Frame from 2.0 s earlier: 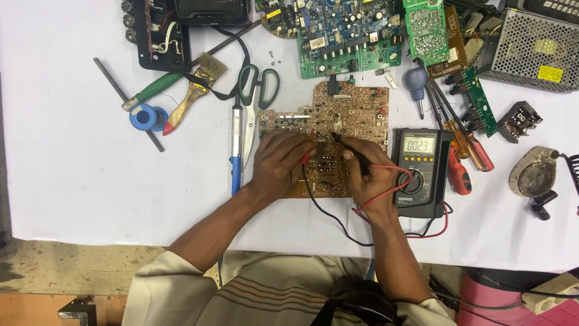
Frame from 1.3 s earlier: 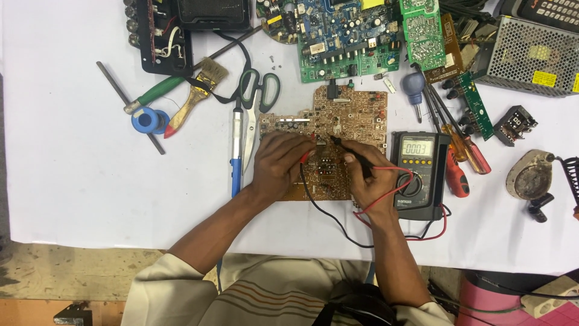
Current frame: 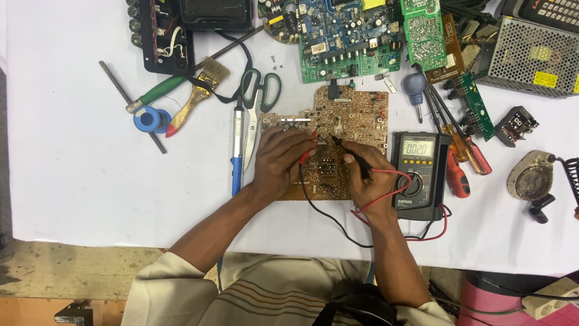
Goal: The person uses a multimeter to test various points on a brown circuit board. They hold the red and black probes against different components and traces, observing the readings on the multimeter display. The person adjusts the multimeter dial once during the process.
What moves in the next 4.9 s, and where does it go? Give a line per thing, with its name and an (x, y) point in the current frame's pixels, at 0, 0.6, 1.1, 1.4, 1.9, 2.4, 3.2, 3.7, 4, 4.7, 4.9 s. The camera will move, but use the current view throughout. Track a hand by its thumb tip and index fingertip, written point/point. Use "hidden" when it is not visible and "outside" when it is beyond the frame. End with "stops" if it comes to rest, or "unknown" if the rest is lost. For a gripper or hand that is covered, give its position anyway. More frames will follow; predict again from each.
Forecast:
red multimeter probe: (307, 155) (308, 154) (310, 155) (309, 156) (309, 156) (309, 156) (308, 158) (314, 152) (323, 147) stops
black multimeter probe: (352, 154) (352, 154) (353, 154) (351, 155) (351, 156) (351, 155) (350, 155) (369, 134) (364, 129) (367, 134) (366, 133)
left hand: (313, 152)/(316, 144) (314, 152)/(317, 145) (316, 152)/(320, 146) (315, 153)/(319, 146) (314, 153)/(318, 146) (315, 154)/(319, 147) (315, 154)/(318, 148) (320, 149)/(324, 142) (331, 146)/(335, 137) (329, 142)/(334, 134) (329, 141)/(333, 133)
right hand: (347, 154)/(343, 145) (346, 155)/(342, 146) (348, 153)/(344, 145) (348, 155)/(342, 147) (348, 155)/(343, 147) (348, 155)/(343, 147) (348, 155)/(345, 147) (370, 131)/(363, 120) (363, 124)/(357, 116) (366, 128)/(359, 124) (363, 129)/(356, 125)

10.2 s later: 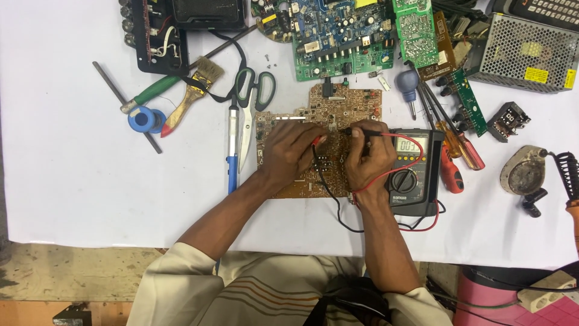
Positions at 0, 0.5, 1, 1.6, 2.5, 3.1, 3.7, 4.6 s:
red multimeter probe: (318, 140) (318, 140) (319, 141) (318, 142) (317, 142) (317, 141) (307, 143) (306, 147)
black multimeter probe: (361, 132) (360, 132) (360, 133) (359, 134) (350, 140) (345, 138) stops
left hand: (319, 140)/(325, 130) (319, 140)/(324, 130) (322, 140)/(327, 132) (321, 140)/(327, 131) (320, 140)/(326, 130) (316, 142)/(323, 130) (303, 140)/(314, 132) (304, 142)/(311, 134)
right hand: (359, 127)/(353, 127) (358, 127)/(352, 129) (356, 128)/(351, 129) (356, 127)/(351, 124) (344, 133)/(339, 129) (340, 132)/(335, 130) (334, 134)/(330, 126) (341, 130)/(334, 124)

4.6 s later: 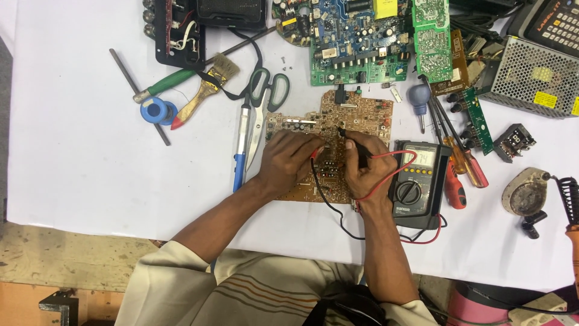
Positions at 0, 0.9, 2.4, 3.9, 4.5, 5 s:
right hand: (353, 139)/(346, 133) (349, 140)/(347, 134) (350, 140)/(347, 133) (358, 135)/(353, 127) (361, 134)/(356, 128) (363, 133)/(356, 127)

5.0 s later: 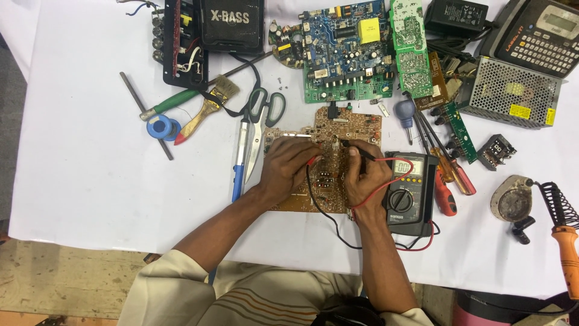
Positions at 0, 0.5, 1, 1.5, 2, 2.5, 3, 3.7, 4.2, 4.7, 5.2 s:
black multimeter probe: (358, 150) (358, 152) (358, 152) (357, 159) (354, 159) (350, 161) stops
right hand: (357, 146)/(350, 141) (357, 148)/(350, 144) (356, 148)/(350, 145) (354, 153)/(347, 151) (349, 156)/(345, 153) (347, 157)/(340, 156) (344, 157)/(337, 154) stops

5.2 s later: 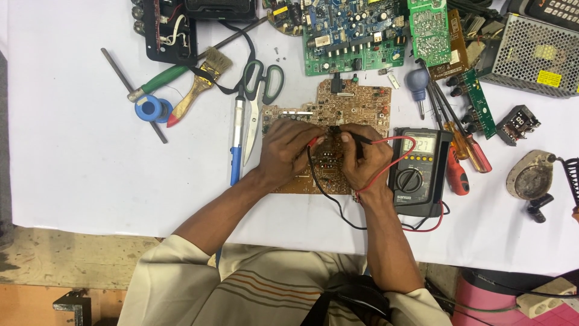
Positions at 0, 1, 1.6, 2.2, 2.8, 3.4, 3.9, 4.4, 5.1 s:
right hand: (345, 132)/(341, 129) (346, 131)/(341, 124) (348, 130)/(342, 125) (349, 130)/(343, 125) stops

